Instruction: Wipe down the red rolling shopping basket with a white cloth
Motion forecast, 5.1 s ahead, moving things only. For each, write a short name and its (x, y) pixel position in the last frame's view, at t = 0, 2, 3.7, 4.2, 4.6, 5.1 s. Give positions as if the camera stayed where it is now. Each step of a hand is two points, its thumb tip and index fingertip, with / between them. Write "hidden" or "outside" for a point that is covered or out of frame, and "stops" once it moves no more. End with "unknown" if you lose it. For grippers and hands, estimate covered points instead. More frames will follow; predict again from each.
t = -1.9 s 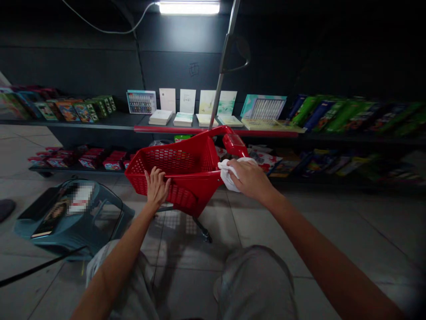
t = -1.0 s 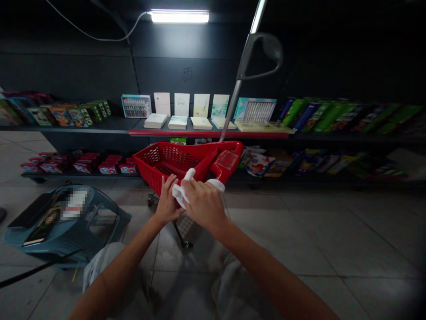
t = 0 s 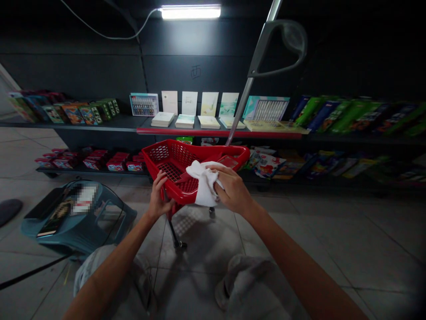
white cloth: (205, 181) (235, 170) (207, 179) (196, 189) (192, 180) (202, 170)
right hand: (213, 180)/(202, 174) (247, 163)/(242, 159) (212, 175)/(208, 173) (178, 170)/(169, 171) (180, 173)/(175, 174) (197, 167)/(196, 171)

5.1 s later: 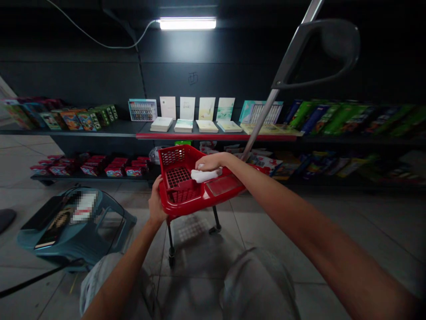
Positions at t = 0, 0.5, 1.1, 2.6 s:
white cloth: (205, 174) (198, 174) (214, 170) (211, 171)
right hand: (200, 171)/(199, 176) (197, 175)/(193, 172) (216, 167)/(215, 163) (212, 169)/(210, 167)

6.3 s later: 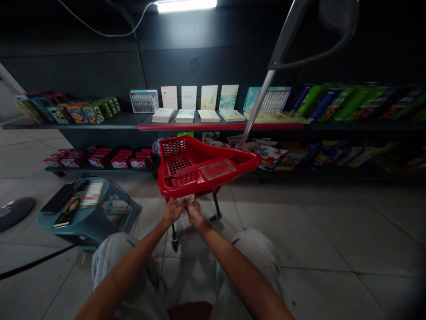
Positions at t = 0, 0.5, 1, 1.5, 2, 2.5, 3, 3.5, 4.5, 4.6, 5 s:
red rolling shopping basket: (193, 167) (193, 166) (192, 167) (190, 171) (197, 172) (202, 165) (205, 179) (208, 174) stops
white cloth: (186, 200) (243, 183) (217, 167) (237, 173) (237, 189) (189, 192) (205, 155) (177, 173) (172, 170) (172, 170) (167, 169)
left hand: (182, 204)/(182, 195) (177, 206)/(176, 203) (203, 194)/(202, 178) (176, 183)/(177, 185) (156, 167)/(160, 170) (177, 183)/(186, 177) (170, 184)/(174, 184) (166, 173)/(163, 181) (162, 166)/(160, 174) stops
right hand: (185, 196)/(188, 196) (242, 183)/(250, 178) (214, 175)/(209, 165) (239, 172)/(235, 165) (236, 189)/(232, 182) (190, 196)/(189, 185) (213, 157)/(221, 142) (177, 176)/(179, 160) (171, 169)/(171, 160) (171, 169)/(170, 163) (167, 163)/(167, 156)

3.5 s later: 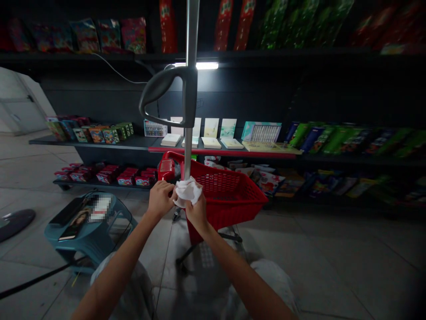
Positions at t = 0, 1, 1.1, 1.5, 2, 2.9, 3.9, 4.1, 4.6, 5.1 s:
red rolling shopping basket: (213, 194) (212, 196) (212, 195) (212, 196) (210, 196) (204, 190) (203, 184) stops
white cloth: (187, 191) (182, 188) (182, 188) (179, 187) (175, 132) (168, 71) (177, 137) (174, 110) (169, 79) (172, 129)
left hand: (177, 190)/(174, 197) (173, 184)/(171, 192) (173, 183)/(171, 192) (173, 185)/(169, 192) (172, 180)/(170, 190) (173, 172)/(172, 180) (172, 166)/(172, 171) stops
right hand: (187, 193)/(190, 181) (182, 188)/(182, 179) (181, 187)/(181, 182) (179, 182)/(179, 176) (179, 121)/(178, 121) (171, 61)/(179, 59) (178, 132)/(177, 132) (179, 92)/(182, 90) (169, 72)/(173, 65) (172, 126)/(171, 122)

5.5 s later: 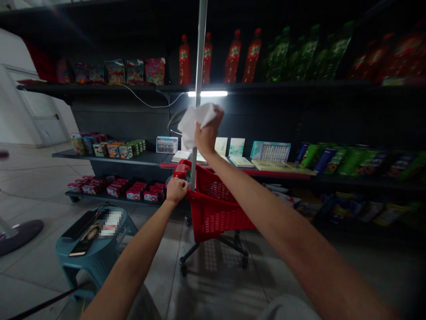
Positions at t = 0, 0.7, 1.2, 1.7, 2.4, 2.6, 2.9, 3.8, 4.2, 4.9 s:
red rolling shopping basket: (214, 204) (214, 204) (217, 204) (218, 201) (205, 199) (200, 198) (199, 197) (203, 204) stops
white cloth: (196, 123) (181, 136) (182, 172) (189, 186) (233, 222) (223, 200) (197, 197) (230, 214) (230, 213) (222, 215)
left hand: (185, 183)/(186, 187) (184, 183)/(184, 187) (184, 185)/(184, 184) (182, 186)/(182, 187) (167, 181)/(168, 184) (161, 182)/(161, 182) (159, 182)/(158, 181) (164, 195)/(156, 189) (186, 209)/(176, 202) (186, 214)/(174, 204)
right hand: (199, 121)/(201, 106) (188, 144)/(170, 130) (188, 182)/(177, 178) (195, 200)/(183, 194) (243, 230)/(232, 215) (230, 205)/(226, 192) (199, 199)/(196, 193) (231, 215)/(229, 207) (227, 214)/(226, 204) (225, 218)/(220, 206)

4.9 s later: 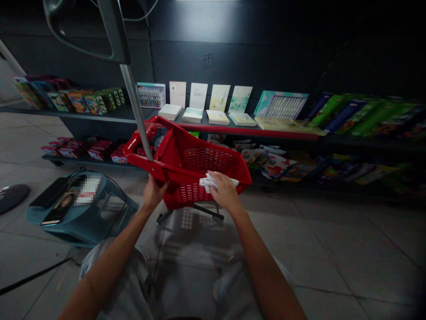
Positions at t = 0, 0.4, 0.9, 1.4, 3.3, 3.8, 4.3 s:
red rolling shopping basket: (190, 166) (191, 166) (191, 164) (192, 164) (193, 163) (193, 161) (197, 160)
white cloth: (210, 182) (216, 183) (193, 206) (197, 203) (232, 175) (211, 177) (192, 178)
left hand: (170, 182)/(156, 171) (169, 183)/(157, 179) (174, 200)/(170, 204) (173, 189)/(177, 183) (175, 175)/(162, 161) (176, 176)/(170, 174) (179, 176)/(172, 172)
right hand: (213, 185)/(208, 172) (218, 185)/(213, 173) (188, 229)/(182, 226) (191, 227)/(183, 223) (234, 178)/(244, 170) unknown

